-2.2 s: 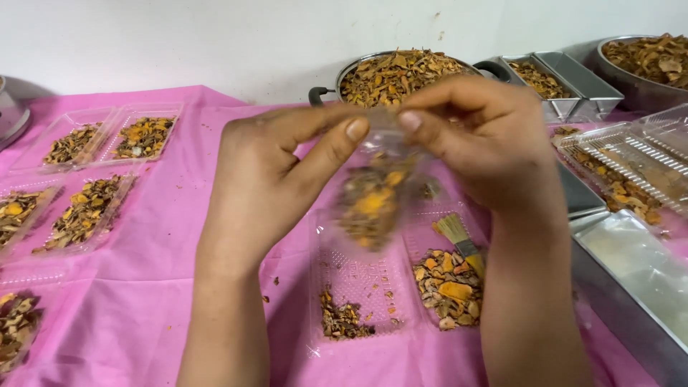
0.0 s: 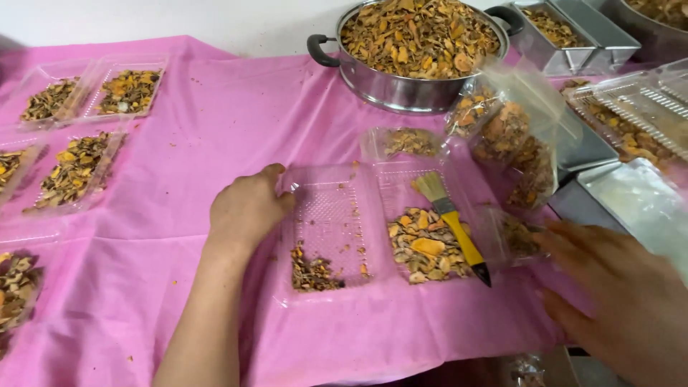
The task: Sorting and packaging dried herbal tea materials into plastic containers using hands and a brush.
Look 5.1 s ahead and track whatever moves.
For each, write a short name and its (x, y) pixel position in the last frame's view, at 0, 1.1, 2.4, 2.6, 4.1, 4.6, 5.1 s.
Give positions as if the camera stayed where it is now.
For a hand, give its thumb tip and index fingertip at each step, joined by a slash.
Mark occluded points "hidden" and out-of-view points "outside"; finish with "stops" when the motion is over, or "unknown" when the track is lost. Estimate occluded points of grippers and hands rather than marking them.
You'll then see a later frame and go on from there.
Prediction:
zip bag of large pale slices: (514, 236) (620, 235) (619, 306) (619, 306) (619, 306) (619, 306) (590, 205)
yellow-handled brush: (454, 226) (454, 226) (466, 231) (467, 234) (438, 231) stops
left hand: (294, 194)/(281, 179) (280, 197)/(270, 173) (282, 186)/(267, 170) (284, 186)/(269, 160) (272, 185)/(267, 170) stops
right hand: (578, 257)/(582, 204) (567, 275)/(568, 255) (520, 276)/(513, 251) (517, 280)/(510, 255) (477, 291)/(479, 262) (655, 377)/(646, 341) (639, 175)/(651, 152)

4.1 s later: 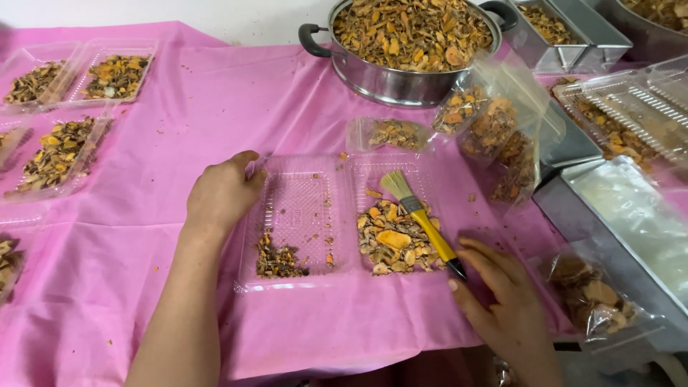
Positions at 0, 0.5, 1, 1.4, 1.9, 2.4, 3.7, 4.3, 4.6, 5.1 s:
zip bag of large pale slices: (589, 293) (589, 293) (566, 197) (550, 240) stops
yellow-handled brush: (424, 223) (424, 223) (424, 223) (424, 223) (426, 218) (445, 176) (415, 160) (436, 161) (421, 156) (381, 186)
bright orange dried slice: (393, 240) (393, 240) (393, 240) (393, 240) (393, 240) (393, 240) hidden (351, 153) (305, 134) (327, 153)
left hand: (259, 172)/(256, 157) (263, 172)/(258, 156) (261, 173)/(257, 160) (262, 169)/(255, 153) (262, 169)/(255, 153) (262, 170)/(255, 154) (385, 235)/(383, 219) (350, 162)/(354, 147) (296, 137)/(304, 131) (319, 160)/(326, 152)
right hand: (457, 280)/(461, 252) (626, 367)/(619, 332) (617, 169)/(629, 147) (460, 302)/(425, 265) (472, 275)/(454, 243) (479, 168)/(475, 161) (426, 148)/(426, 147) (490, 158)/(477, 153) (450, 172)/(437, 158) (392, 218)/(393, 215)

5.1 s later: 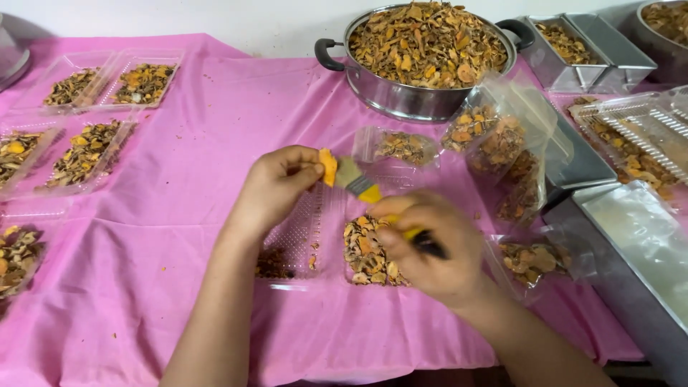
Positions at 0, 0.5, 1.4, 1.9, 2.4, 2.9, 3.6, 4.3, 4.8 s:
small zip bag of orange and brown herbs: (470, 126) (470, 126) (495, 122) (490, 129) stops
zip bag of dried herbs: (500, 143) (500, 143) (434, 148) (453, 187) stops
zip bag of dark dried herbs: (520, 187) (520, 187) (507, 177) (488, 204) (488, 204) (488, 204) (502, 228) (515, 250) hidden
zip bag of large pale slices: (532, 261) (532, 261) (532, 261) (532, 261) (532, 261) (534, 275) (538, 298) hidden hidden
yellow-handled brush: (378, 202) (393, 186) (383, 236) stops
bright orange dried slice: (328, 167) (283, 179) (283, 202) stops
left hand: (321, 172)/(329, 165) (281, 180)/(281, 188) (269, 184)/(274, 176) (282, 181)/(276, 168) (275, 180)/(275, 169) (276, 181)/(274, 169) (278, 186)/(279, 174) (284, 184)/(279, 170) (287, 184)/(277, 174)
right hand: (383, 235)/(386, 232) (380, 213)/(388, 203) (555, 118)/(541, 98) unknown

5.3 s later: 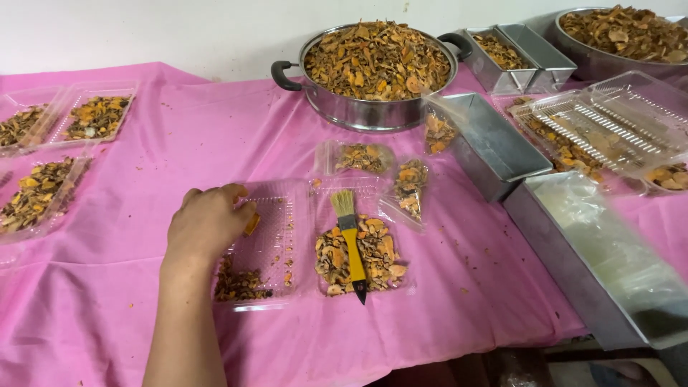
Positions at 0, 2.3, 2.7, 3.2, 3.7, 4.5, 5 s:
small zip bag of fine herb bits: (359, 158) (359, 158) (343, 146) hidden hidden hidden hidden
yellow-handled brush: (351, 243) (351, 243) (351, 243) (351, 243) (351, 243) (355, 211) (273, 180)
bright orange dried slice: (252, 224) (252, 224) (252, 224) (252, 224) (252, 224) (258, 220) (242, 187)
left hand: (253, 206)/(243, 199) (233, 194)/(219, 178) (231, 204)/(221, 174) (226, 206)/(229, 185) (226, 206)/(233, 186) (252, 203)/(240, 190) (245, 194)/(238, 192)
right hand: (575, 379)/(562, 298) (450, 309)/(419, 234) (342, 164)/(350, 137) (498, 254)/(490, 198) unknown

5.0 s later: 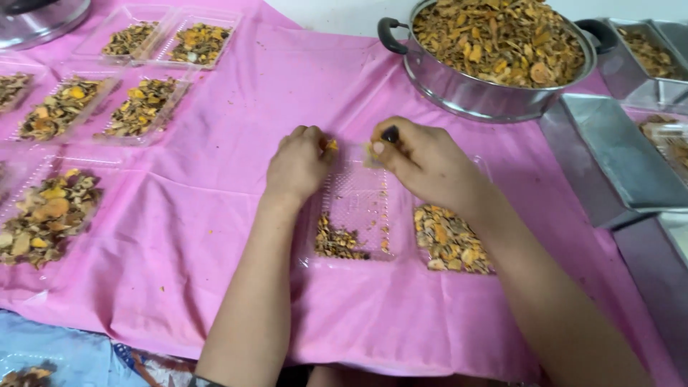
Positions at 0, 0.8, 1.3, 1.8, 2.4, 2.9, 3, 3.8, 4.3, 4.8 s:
yellow-handled brush: (382, 145) (386, 152) (378, 146) (349, 176) (359, 158) (388, 147) (378, 146) (387, 186) (374, 195) (380, 202)
bright orange dried slice: (331, 145) (330, 137) (330, 137) (320, 128) stops
left hand: (331, 152)/(324, 149) (330, 140)/(322, 141) (331, 140)/(324, 140) (322, 128)/(314, 134) (319, 127)/(311, 132) stops
right hand: (380, 147)/(370, 135) (376, 138)/(382, 154) (372, 140)/(375, 138) (353, 157)/(350, 152) (361, 162)/(357, 150) (373, 156)/(370, 144) (373, 154)/(367, 145) (349, 177)/(384, 180) (335, 211)/(375, 199) (336, 195)/(367, 202)

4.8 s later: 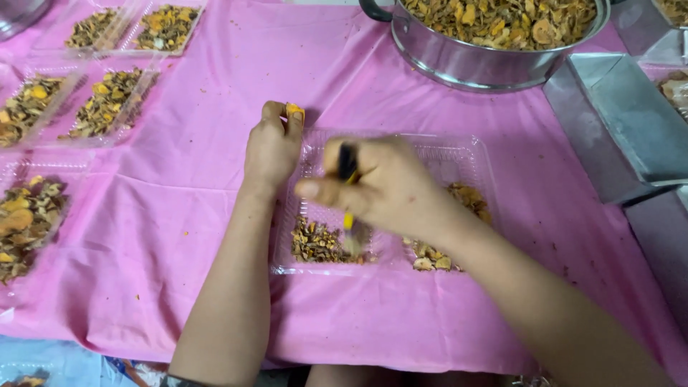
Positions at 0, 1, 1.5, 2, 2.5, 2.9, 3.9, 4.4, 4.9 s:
yellow-handled brush: (349, 199) (352, 158) (334, 160) (336, 161) (383, 121) outside outside outside outside
bright orange dried slice: (295, 111) (297, 111) (295, 110) (296, 112) (301, 117) (347, 161) hidden hidden hidden
left hand: (297, 111)/(287, 115) (298, 111)/(288, 114) (296, 111)/(289, 116) (296, 112)/(288, 118) (301, 121)/(293, 120) (315, 153)/(321, 158) (443, 214)/(427, 195) (457, 203)/(447, 183) (433, 159)/(424, 181)
right hand: (298, 195)/(337, 198) (314, 158)/(340, 168) (327, 128)/(339, 139) (318, 148)/(332, 151) (404, 64)/(401, 94) outside/(667, 7) unknown

